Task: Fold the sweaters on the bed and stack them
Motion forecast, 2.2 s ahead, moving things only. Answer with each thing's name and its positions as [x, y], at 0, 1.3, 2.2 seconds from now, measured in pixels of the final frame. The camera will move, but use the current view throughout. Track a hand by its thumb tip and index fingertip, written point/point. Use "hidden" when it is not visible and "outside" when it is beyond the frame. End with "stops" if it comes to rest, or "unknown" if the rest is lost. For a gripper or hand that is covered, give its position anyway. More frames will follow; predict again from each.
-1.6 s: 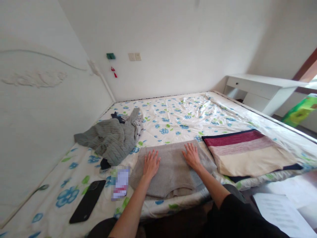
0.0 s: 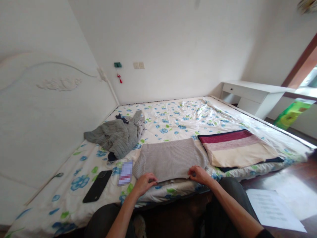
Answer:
left hand: [157, 182]/[158, 183] [143, 161]/[143, 153] [150, 151]/[148, 146]
right hand: [192, 177]/[189, 176] [194, 150]/[197, 146] [184, 144]/[186, 141]

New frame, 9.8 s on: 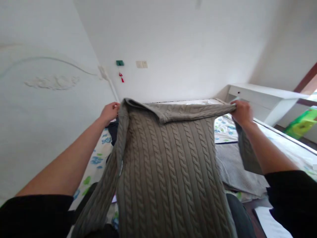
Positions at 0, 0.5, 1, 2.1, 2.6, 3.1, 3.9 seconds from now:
gray-green cable-knit sweater: [168, 169] [169, 175] [169, 179] [169, 177] [169, 178] [167, 176] [169, 171]
left hand: [118, 106]/[118, 109] [145, 200]/[140, 200] [130, 221]/[133, 210] [131, 185]/[126, 185] [108, 183]/[106, 184] [114, 162]/[114, 162] [149, 172]/[151, 169]
right hand: [231, 109]/[233, 105] [203, 188]/[205, 180] [211, 201]/[209, 194] [213, 147]/[212, 148] [191, 164]/[189, 164] [187, 165]/[185, 162] [187, 135]/[188, 131]

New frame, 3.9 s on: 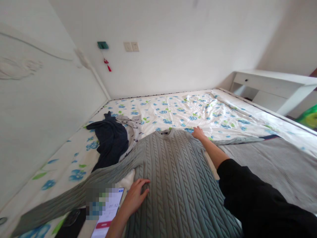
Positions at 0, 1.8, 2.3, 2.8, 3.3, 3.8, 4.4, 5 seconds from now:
gray-green cable-knit sweater: [173, 182] [173, 177] [171, 181] [170, 190] [171, 190] stops
left hand: [146, 188]/[150, 182] [138, 184]/[135, 176] [135, 188]/[135, 176] [136, 185]/[131, 175] [138, 176]/[144, 166] [137, 171]/[141, 160] [138, 174]/[143, 172] [135, 174]/[139, 170]
right hand: [193, 133]/[192, 128] [264, 126]/[257, 128] unknown

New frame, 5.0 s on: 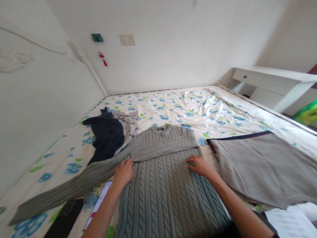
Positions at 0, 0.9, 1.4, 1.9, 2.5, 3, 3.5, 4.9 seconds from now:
gray-green cable-knit sweater: [166, 182] [169, 187] [170, 188] [172, 190] [169, 178] [169, 178] [168, 178] [169, 187]
left hand: [130, 169]/[134, 165] [83, 178]/[83, 172] unknown
right hand: [191, 165]/[187, 161] [195, 159]/[194, 150] [194, 160]/[193, 150] [194, 161]/[193, 151] [197, 150]/[195, 145] [197, 148]/[194, 143] [197, 151]/[198, 145] [208, 182]/[209, 176]

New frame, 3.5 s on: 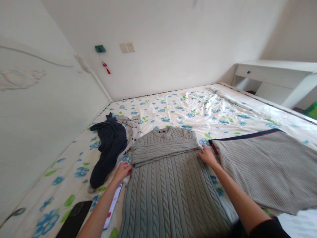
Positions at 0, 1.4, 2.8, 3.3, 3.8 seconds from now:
gray-green cable-knit sweater: [170, 180] [170, 189] [169, 176] [167, 176] [170, 195]
right hand: [199, 153]/[199, 147] [209, 185]/[211, 179] [197, 141]/[200, 138] [189, 134]/[191, 130] [206, 157]/[206, 160]

